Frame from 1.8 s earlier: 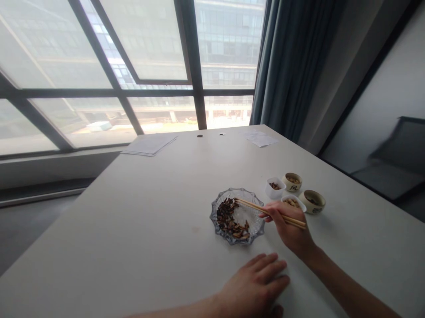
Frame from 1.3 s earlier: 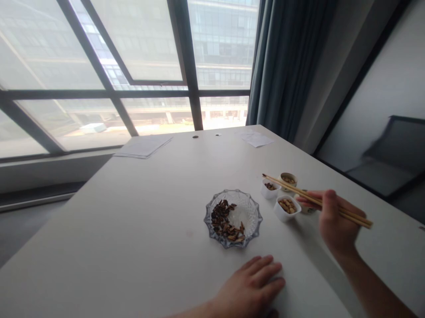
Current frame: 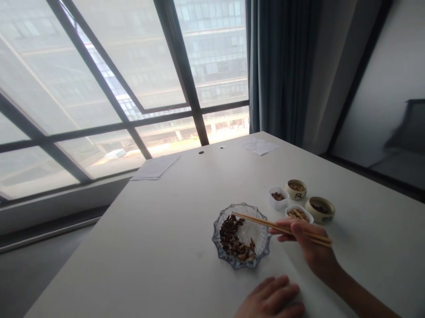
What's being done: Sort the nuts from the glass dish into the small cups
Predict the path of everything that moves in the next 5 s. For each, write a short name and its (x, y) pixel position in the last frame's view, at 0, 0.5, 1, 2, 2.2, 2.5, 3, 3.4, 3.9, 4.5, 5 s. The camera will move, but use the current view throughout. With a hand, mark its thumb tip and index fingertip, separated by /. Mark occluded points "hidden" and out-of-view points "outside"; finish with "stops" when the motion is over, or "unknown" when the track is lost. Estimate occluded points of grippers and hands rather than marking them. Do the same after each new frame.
pair of wooden chopsticks: (282, 229) (285, 233) (283, 234) (336, 212) (335, 210) (311, 222) (289, 235) (290, 235) (291, 235) (292, 231) (280, 236)
right hand: (291, 224)/(277, 224) (285, 230)/(279, 235) (288, 229)/(275, 234) (343, 201)/(322, 205) (345, 201)/(322, 203) (319, 215)/(302, 215) (301, 231)/(280, 232) (301, 230)/(282, 233) (303, 227)/(284, 233) (303, 226)/(285, 229) (287, 231)/(272, 238)

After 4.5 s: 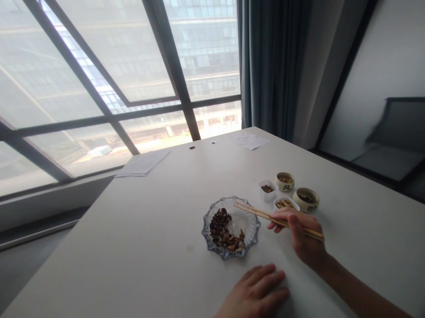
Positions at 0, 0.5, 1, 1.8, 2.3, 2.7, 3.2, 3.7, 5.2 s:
pair of wooden chopsticks: (279, 221) (267, 226) (277, 221) (300, 208) (306, 203) (271, 228) (268, 226) (323, 194) (262, 226)
small brown nut: hidden (229, 215) (233, 214) (250, 183) hidden hidden hidden hidden hidden
small brown nut: hidden hidden hidden hidden hidden hidden (227, 219) (266, 176) hidden
left hand: (279, 306)/(286, 293) (280, 308)/(286, 293) outside/(286, 292) outside/(287, 293) (283, 315)/(286, 293) outside/(286, 294) (281, 312)/(286, 293) outside/(287, 293) (283, 309)/(287, 293)
right hand: (289, 215)/(272, 220) (274, 221)/(260, 229) (283, 212)/(270, 219) (306, 201)/(291, 205) (309, 195)/(294, 197) (278, 220)/(266, 229) (273, 216)/(263, 225) (332, 180)/(313, 191) (264, 223)/(255, 227)

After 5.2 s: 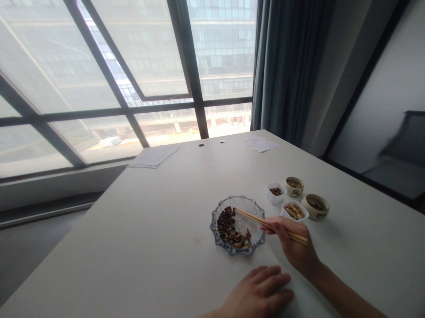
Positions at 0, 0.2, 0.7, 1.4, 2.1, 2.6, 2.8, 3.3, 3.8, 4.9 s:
pair of wooden chopsticks: (271, 226) (275, 223) (416, 230) (342, 231) (271, 225) (270, 228) (273, 229) (278, 229) (282, 229) (277, 229)
small dark nut: (234, 209) (236, 204) (315, 176) hidden hidden hidden hidden hidden hidden hidden
left hand: (286, 310)/(291, 295) (285, 309)/(290, 295) outside/(290, 294) outside/(293, 298) outside/(292, 296) (284, 309)/(291, 295) (282, 307)/(291, 296) (284, 309)/(291, 297) (284, 310)/(290, 296) (287, 309)/(291, 295)
right hand: (273, 223)/(264, 226) (278, 221)/(268, 222) outside/(399, 220) (359, 224)/(333, 224) (274, 220)/(265, 225) (273, 224)/(263, 229) (276, 224)/(266, 229) (281, 223)/(272, 228) (288, 221)/(277, 226) (281, 223)/(271, 227)

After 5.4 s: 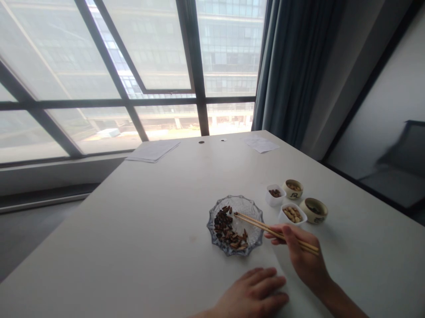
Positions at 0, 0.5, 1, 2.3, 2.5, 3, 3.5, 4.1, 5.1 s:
pair of wooden chopsticks: (277, 232) (278, 230) (280, 231) (417, 241) (414, 255) (300, 233) (266, 226) (332, 208) (270, 218)
small dark nut: (236, 214) (236, 215) (238, 215) (322, 188) hidden hidden hidden hidden hidden
small brown nut: hidden hidden hidden hidden hidden hidden (229, 211) (278, 185) hidden
left hand: (279, 312)/(284, 298) (279, 313)/(284, 299) (278, 312)/(284, 298) outside/(285, 298) outside/(286, 299) outside/(288, 301) outside/(287, 299) outside/(285, 299) outside/(287, 301)
right hand: (282, 225)/(270, 229) (288, 223)/(275, 226) (287, 223)/(275, 227) outside/(413, 239) outside/(405, 246) (315, 225)/(296, 227) (272, 219)/(261, 224) (340, 197)/(323, 201) (278, 209)/(267, 215)

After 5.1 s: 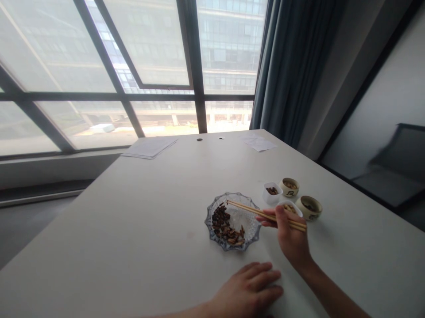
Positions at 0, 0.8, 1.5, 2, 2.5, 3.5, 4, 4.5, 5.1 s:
pair of wooden chopsticks: (267, 215) (294, 215) (271, 226) (286, 217) (416, 238) (406, 248) (304, 218) (253, 202) (272, 228)
small dark nut: hidden hidden (228, 216) (235, 201) (319, 183) hidden hidden hidden hidden
right hand: (275, 206)/(264, 212) (308, 206)/(290, 210) (279, 217)/(266, 223) (300, 205)/(284, 213) outside/(415, 237) outside/(394, 240) (322, 205)/(293, 215) (239, 184)/(252, 205) (274, 216)/(264, 227)

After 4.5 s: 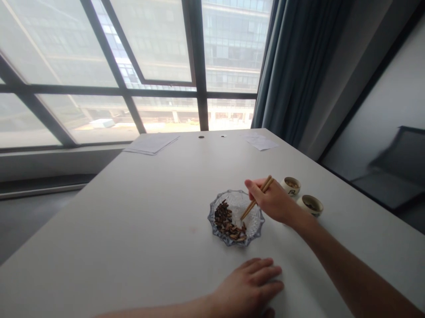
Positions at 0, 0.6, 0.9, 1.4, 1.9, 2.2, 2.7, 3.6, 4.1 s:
pair of wooden chopsticks: (256, 199) (275, 224) (274, 224) (323, 212) (393, 246) (368, 236) (268, 231) (365, 230) (394, 246)
small dark nut: hidden hidden (230, 220) (258, 190) (311, 203) hidden hidden hidden hidden
small dark nut: hidden hidden hidden hidden hidden hidden hidden (282, 187) (312, 200)
left hand: outside/(285, 291) outside/(284, 289) (277, 317)/(284, 290) outside/(284, 290) (274, 315)/(283, 289) (272, 317)/(284, 289) outside/(286, 290) (270, 317)/(284, 290) (270, 312)/(284, 289)
right hand: (243, 181)/(255, 202) (278, 213)/(266, 223) (277, 209)/(267, 222) (335, 194)/(309, 205) (401, 229)/(370, 233) (374, 223)/(342, 223) (268, 222)/(257, 232) (376, 214)/(344, 217) (396, 230)/(371, 230)

